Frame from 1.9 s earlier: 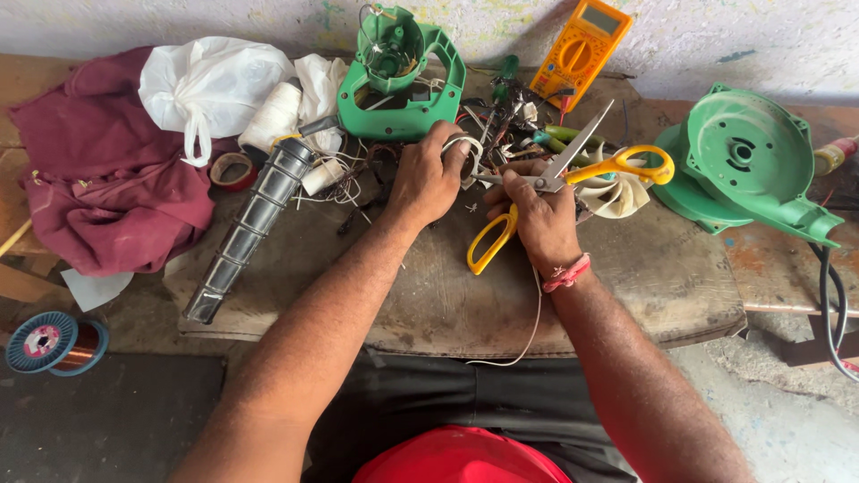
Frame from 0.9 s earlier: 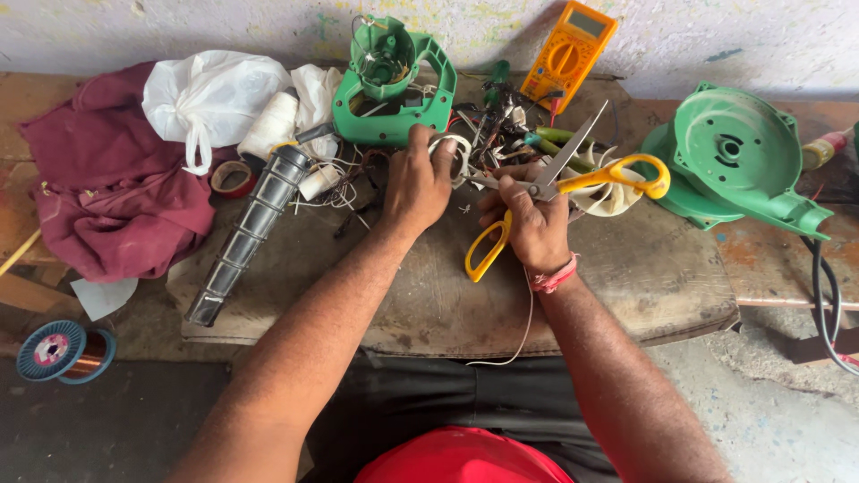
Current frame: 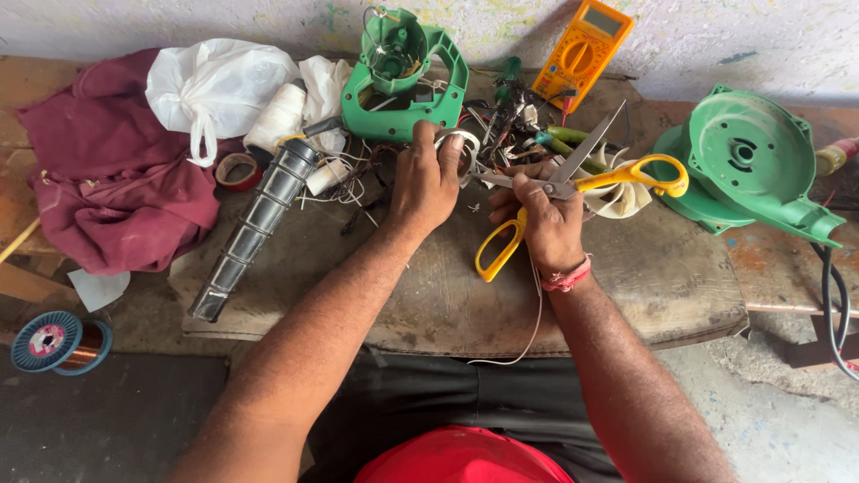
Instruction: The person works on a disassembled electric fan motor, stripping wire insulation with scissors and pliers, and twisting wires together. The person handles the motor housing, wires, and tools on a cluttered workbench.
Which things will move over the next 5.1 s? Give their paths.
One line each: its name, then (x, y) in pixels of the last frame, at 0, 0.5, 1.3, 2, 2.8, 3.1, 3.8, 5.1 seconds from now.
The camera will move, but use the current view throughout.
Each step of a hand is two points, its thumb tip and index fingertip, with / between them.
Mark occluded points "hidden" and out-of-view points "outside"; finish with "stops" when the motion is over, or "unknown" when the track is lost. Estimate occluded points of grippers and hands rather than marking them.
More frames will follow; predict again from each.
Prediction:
yellow-handled scissors: (553, 188) (548, 188) (527, 210) (651, 119) (619, 137) stops
motor stator with white end ring: (458, 153) (457, 155) (448, 149) (441, 147) (449, 145) (452, 138) (458, 142) (452, 150)
left hand: (456, 135)/(445, 128) (459, 139)/(449, 133) (445, 131)/(433, 130) (433, 121)/(426, 126) (446, 126)/(433, 122) (456, 130)/(436, 123) (465, 137)/(443, 135) (451, 132)/(440, 137)
right hand: (524, 179)/(512, 176) (515, 182)/(503, 178) (489, 204)/(485, 188) (639, 97)/(644, 87) (578, 118)/(594, 75) (460, 164)/(478, 143) (470, 159)/(485, 165) (570, 111)/(560, 121)

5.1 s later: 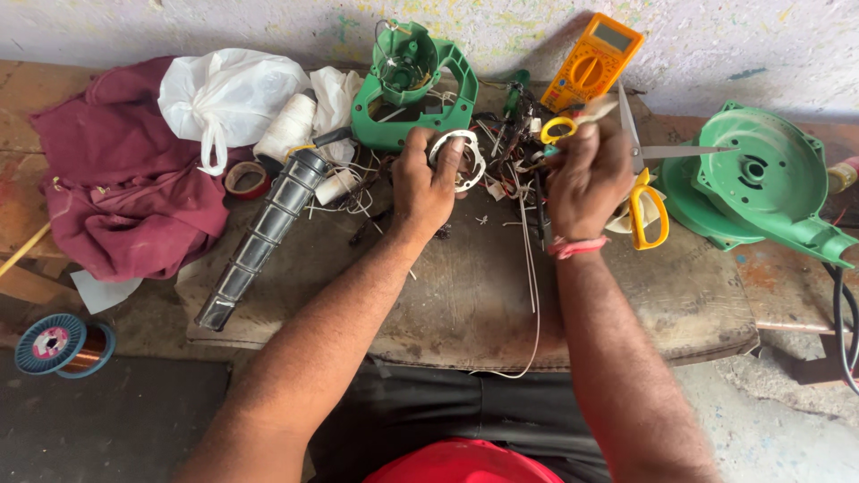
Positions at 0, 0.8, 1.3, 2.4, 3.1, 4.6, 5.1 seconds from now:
motor stator with white end ring: (459, 161) (471, 158) (472, 154) (480, 158) (474, 159) stops
small beige insulation scrap: (597, 110) (673, 131) stops
left hand: (459, 143)/(447, 148) (474, 162)/(460, 162) (464, 151)/(454, 161) (474, 160)/(463, 164) (465, 149)/(458, 159) (461, 150)/(459, 158) (487, 175)/(466, 159)
right hand: (580, 125)/(570, 135) (498, 164)/(499, 138) (485, 178)/(498, 148) (501, 171)/(502, 154) (501, 171)/(500, 155) (498, 174)/(498, 163) (504, 178)/(510, 167)

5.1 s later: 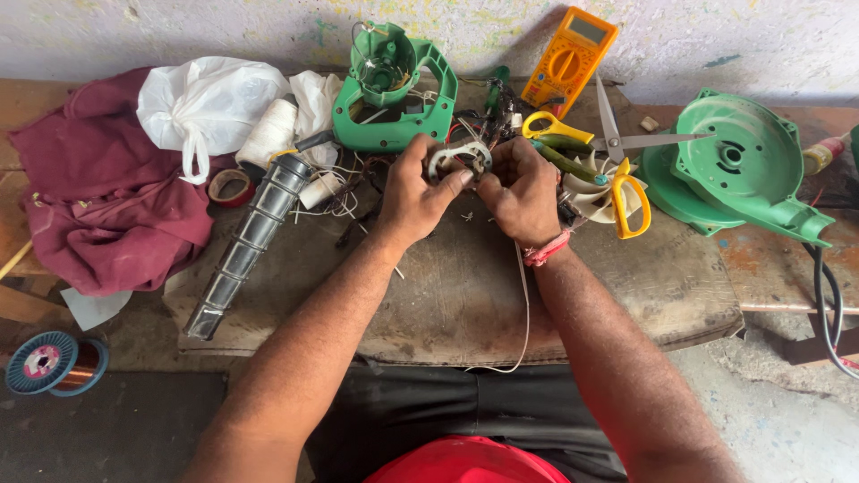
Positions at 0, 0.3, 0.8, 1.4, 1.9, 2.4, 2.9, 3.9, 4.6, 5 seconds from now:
yellow-handled scissors: (613, 142) (613, 142) (613, 142) (613, 142) (613, 142) (613, 142) (613, 142) (556, 194) (506, 168) (506, 161)
left hand: (469, 175)/(448, 160) (466, 171)/(444, 155) (465, 170)/(448, 140) (465, 172)/(452, 159) (456, 161)/(447, 157) (456, 160)/(455, 155) (469, 160)/(455, 145) (449, 154)/(449, 140) (452, 155)/(451, 146) (457, 158)/(455, 146)
right hand: (487, 177)/(492, 166) (481, 179)/(488, 166) (480, 183)/(480, 169) (474, 188)/(480, 172) (481, 192)/(472, 165) (493, 159)/(498, 138) (585, 148)/(605, 130) (535, 176)/(507, 180) (482, 169)/(487, 185) (492, 161)/(490, 176)

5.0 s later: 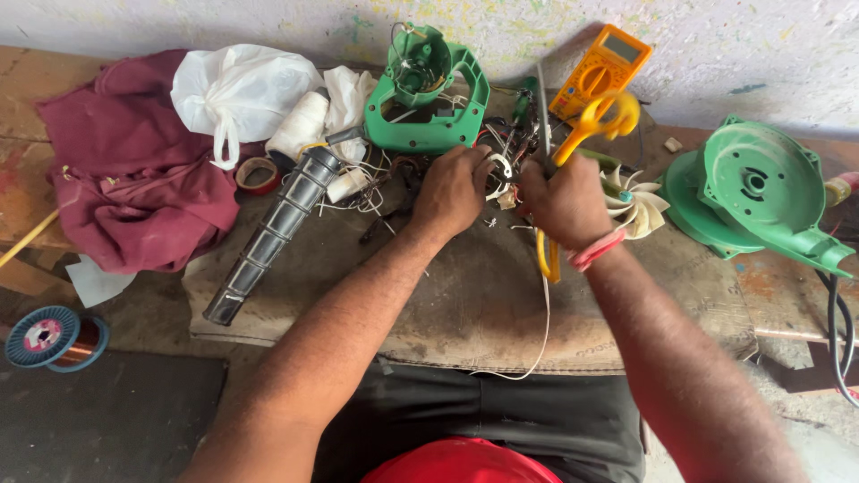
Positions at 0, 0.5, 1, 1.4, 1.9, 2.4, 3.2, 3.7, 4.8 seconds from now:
yellow-handled scissors: (548, 168) (561, 160) (569, 177) (581, 201) (532, 207) (536, 242) (640, 215) (638, 217) (539, 241)
left hand: (492, 161)/(491, 150) (495, 166)/(497, 153) (495, 172)/(500, 153) (486, 156)/(482, 143) (481, 161)/(481, 149) (480, 161)/(483, 148) (481, 166)/(482, 146) (489, 172)/(489, 138) (523, 176)/(511, 168)
right hand: (531, 167)/(526, 181) (537, 168)/(529, 179) (546, 173)/(536, 178) (564, 188)/(546, 190) (503, 210)/(501, 191) (566, 243)/(533, 209) (654, 192)/(647, 157) (598, 205)/(591, 205) (510, 231)/(505, 212)

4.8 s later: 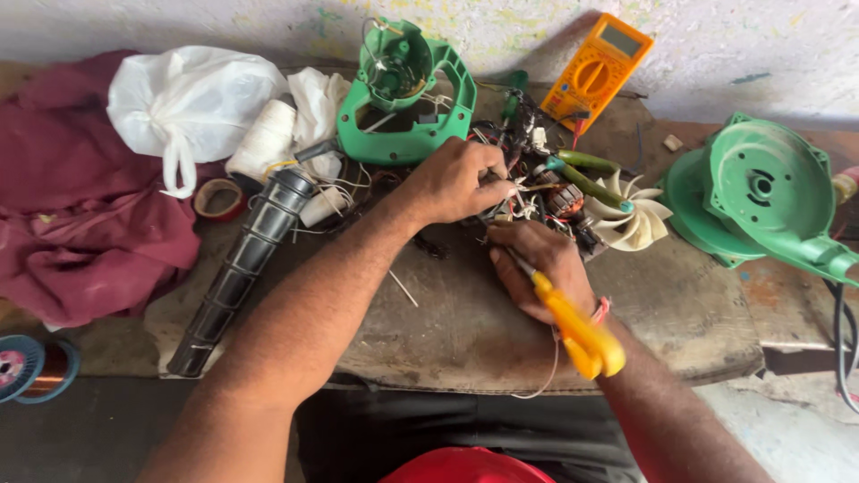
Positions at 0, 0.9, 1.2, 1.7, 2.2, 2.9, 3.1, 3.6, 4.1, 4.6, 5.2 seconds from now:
yellow-handled scissors: (532, 272) (539, 263) (511, 281) (520, 275) (533, 267) (510, 280) (527, 269) (530, 262) (519, 269) (513, 276) (512, 276)

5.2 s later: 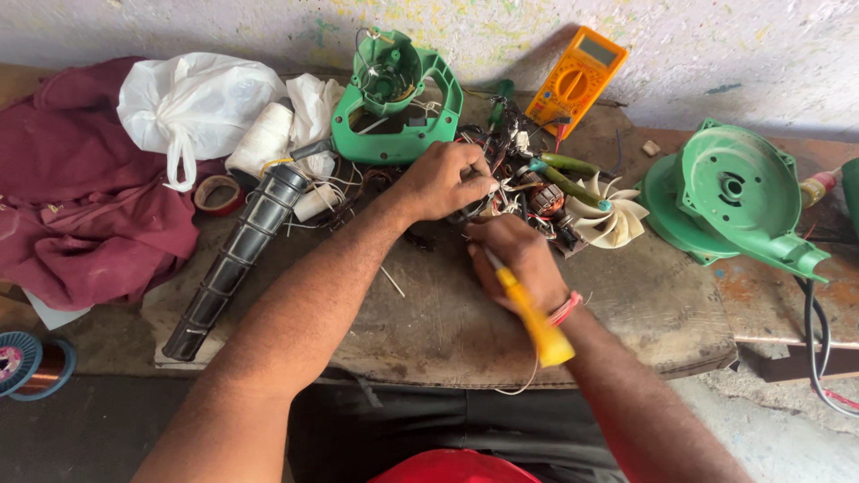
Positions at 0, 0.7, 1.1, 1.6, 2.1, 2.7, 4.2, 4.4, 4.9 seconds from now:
yellow-handled scissors: (501, 271) (503, 271) (501, 264) (499, 269) (560, 260) (521, 265) (516, 257) (529, 253) (527, 251)
left hand: (490, 184)/(482, 180) (491, 183)/(482, 178) (489, 182)/(479, 177) (490, 183)/(481, 179) (480, 160)/(475, 160) (486, 163)/(478, 165) stops
right hand: (478, 246)/(474, 228) (483, 244)/(478, 226) (483, 240)/(478, 223) (481, 240)/(477, 223) (524, 237)/(521, 225) (493, 244)/(488, 229) (488, 237)/(495, 233) (486, 235)/(490, 232) (486, 232)/(491, 221)

